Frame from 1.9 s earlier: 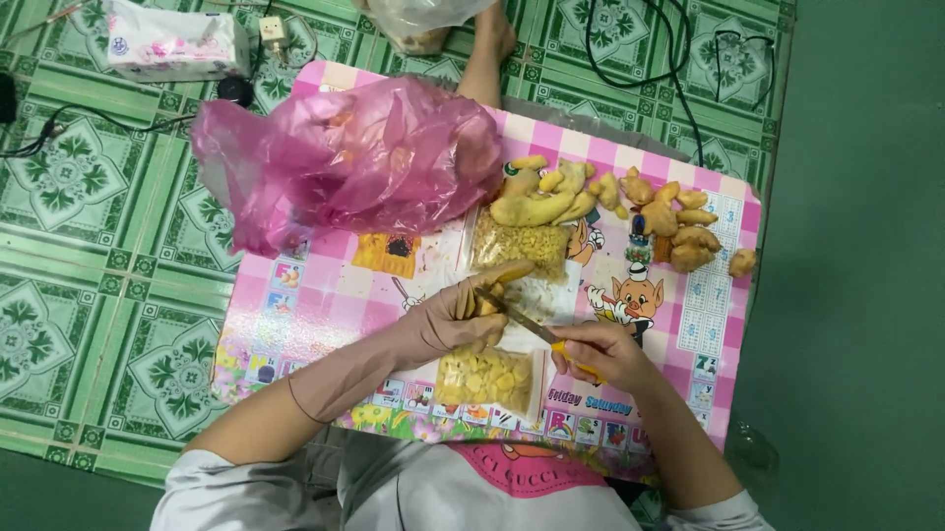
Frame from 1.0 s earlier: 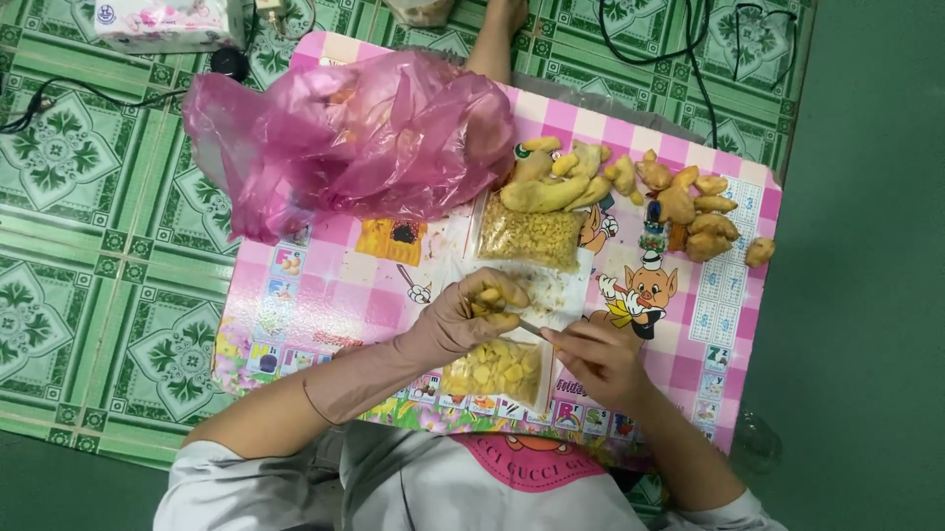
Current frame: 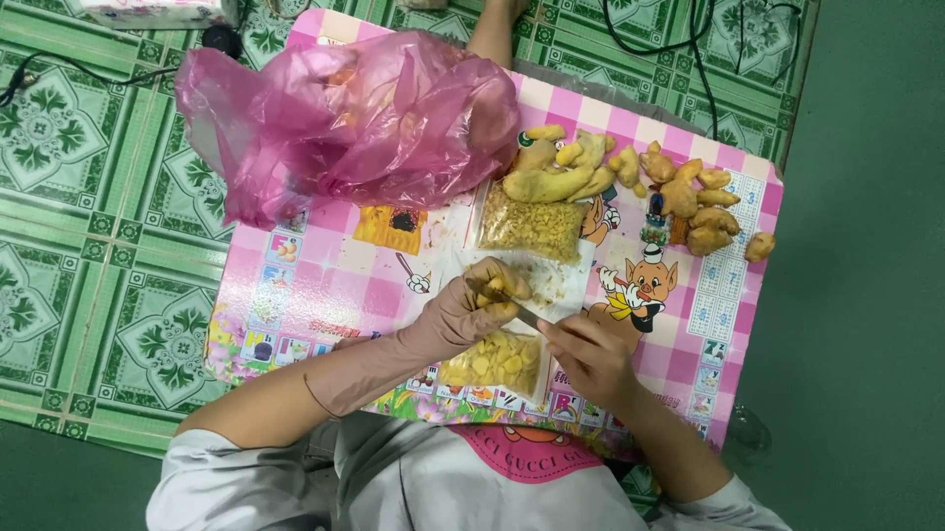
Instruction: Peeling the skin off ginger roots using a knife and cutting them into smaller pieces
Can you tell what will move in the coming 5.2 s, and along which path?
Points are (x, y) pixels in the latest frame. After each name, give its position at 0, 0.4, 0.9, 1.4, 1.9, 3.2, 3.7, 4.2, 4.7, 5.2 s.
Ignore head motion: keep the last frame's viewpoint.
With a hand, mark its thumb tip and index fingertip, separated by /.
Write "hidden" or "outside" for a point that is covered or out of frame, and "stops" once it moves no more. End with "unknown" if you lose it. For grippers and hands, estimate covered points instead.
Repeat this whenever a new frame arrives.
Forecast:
knife with yellow-orange handle: (534, 320) (535, 324) (535, 320) (534, 304) (540, 295) (570, 288) (573, 288) (576, 272) (551, 316) (531, 323)
small partly peeled ginger piece: (496, 289) (489, 298) (489, 294) (488, 281) (483, 278) (462, 247) (468, 237) (449, 236) (483, 270) (489, 285)
left hand: (521, 303)/(521, 288) (519, 314)/(516, 300) (521, 309)/(519, 295) (511, 294)/(511, 282) (521, 274)/(524, 253) (467, 252)/(482, 231) (467, 237)/(478, 261) (452, 246)/(480, 234) (492, 281)/(521, 242) (510, 309)/(522, 283)
right hand: (554, 344)/(539, 321) (552, 343)/(539, 321) (548, 339)/(537, 321) (551, 325)/(538, 308) (556, 318)/(543, 304) (591, 307)/(594, 293) (585, 311)/(585, 292) (593, 302)/(592, 284) (571, 339)/(562, 319) (552, 341)/(531, 317)

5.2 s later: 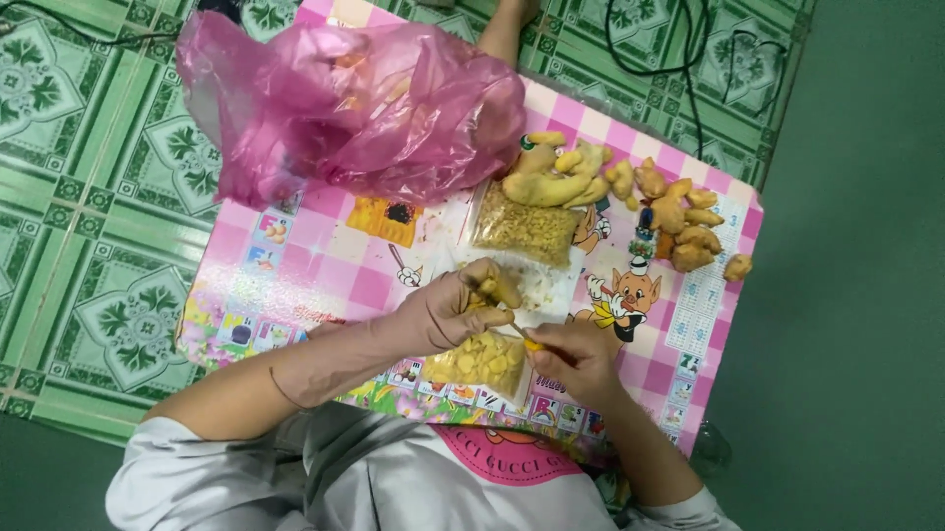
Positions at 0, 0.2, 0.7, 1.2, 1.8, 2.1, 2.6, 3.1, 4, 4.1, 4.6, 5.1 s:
knife with yellow-orange handle: (521, 333) (520, 324) (524, 329) (517, 323) (520, 313) (516, 314) (524, 320) (526, 306) stops
left hand: (504, 318)/(518, 293) (502, 316)/(507, 284) (504, 319)/(512, 284) (504, 311)/(511, 293) (500, 315)/(503, 288) (497, 309)/(504, 295) (505, 317)/(527, 264) (507, 309)/(527, 269) (508, 301)/(519, 289) (504, 301)/(524, 281) (505, 299)/(522, 278) (507, 301)/(519, 287)
right hand: (541, 352)/(522, 327) (528, 347)/(525, 324) (535, 349)/(523, 324) (537, 354)/(522, 323) (531, 337)/(523, 315) (529, 345)/(520, 311) (529, 343)/(526, 310) (534, 336)/(535, 310) (538, 324)/(536, 307) (540, 321)/(539, 304) (537, 323)/(534, 306) (533, 327)/(532, 307)

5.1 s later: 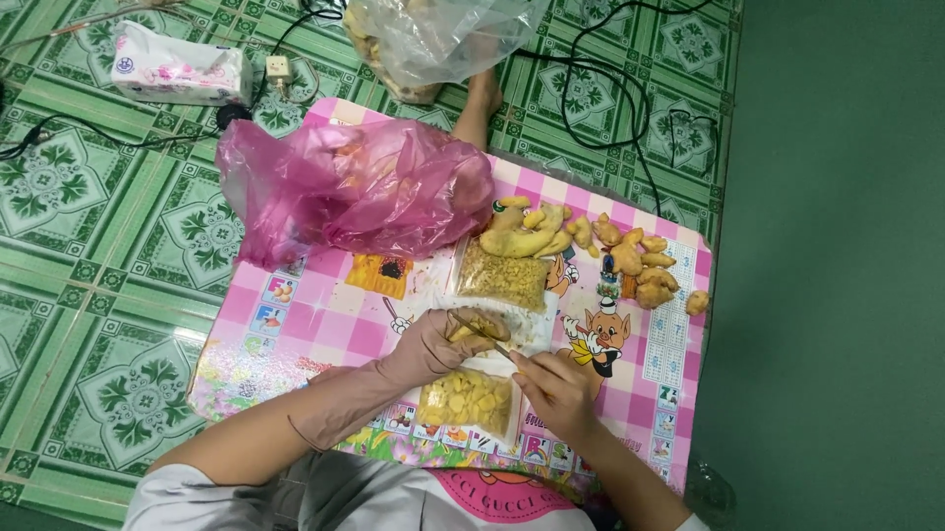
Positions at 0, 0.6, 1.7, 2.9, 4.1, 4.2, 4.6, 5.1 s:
knife with yellow-orange handle: (505, 351) (506, 366) (523, 347) (506, 356) (504, 362) (503, 362) (510, 361) (523, 345)
small partly peeled ginger piece: (464, 332) (457, 325) (468, 328) (421, 294) (467, 301) (466, 304) (464, 333) (465, 329)
left hand: (489, 348)/(498, 335) (486, 358)/(496, 308) (489, 355)/(496, 299) (450, 297)/(451, 269) (478, 324)/(474, 323) (470, 330)/(486, 308) (485, 370)/(489, 326) (493, 354)/(492, 323)
right hand: (515, 374)/(513, 355) (507, 386)/(507, 355) (530, 370)/(525, 346) (526, 364)/(518, 348) (521, 374)/(507, 357) (520, 375)/(507, 358) (526, 380)/(519, 359) (533, 358)/(530, 340)

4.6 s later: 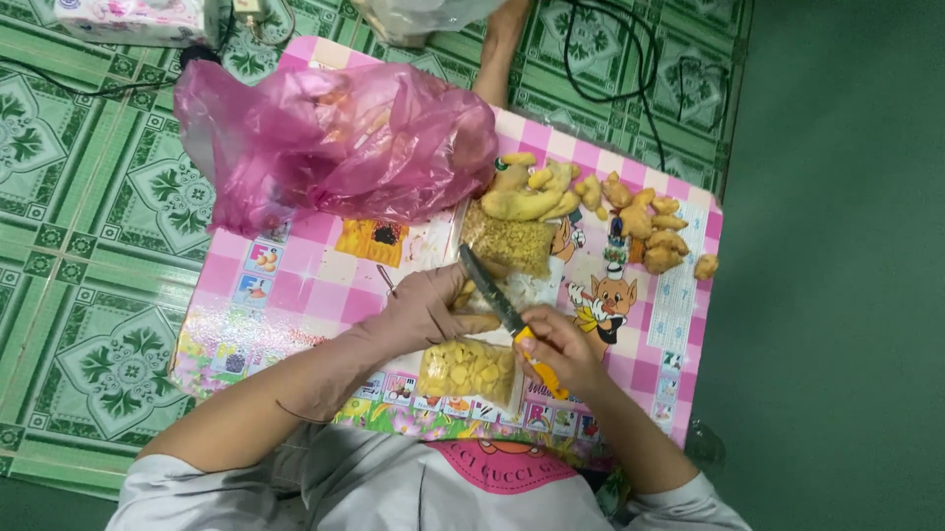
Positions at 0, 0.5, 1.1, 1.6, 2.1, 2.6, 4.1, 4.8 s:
knife with yellow-orange handle: (512, 320) (526, 304) stops
small partly peeled ginger piece: (465, 292) (467, 289) (460, 277) stops
left hand: (488, 331)/(492, 285) (497, 315)/(495, 282) (481, 288)/(486, 280) (476, 285)/(481, 275) (474, 283)/(483, 273) (475, 278)/(483, 270) (484, 286)/(489, 277) (482, 285)/(487, 277)
right hand: (529, 340)/(522, 319) (537, 317)/(533, 299) (534, 323)/(527, 303) stops

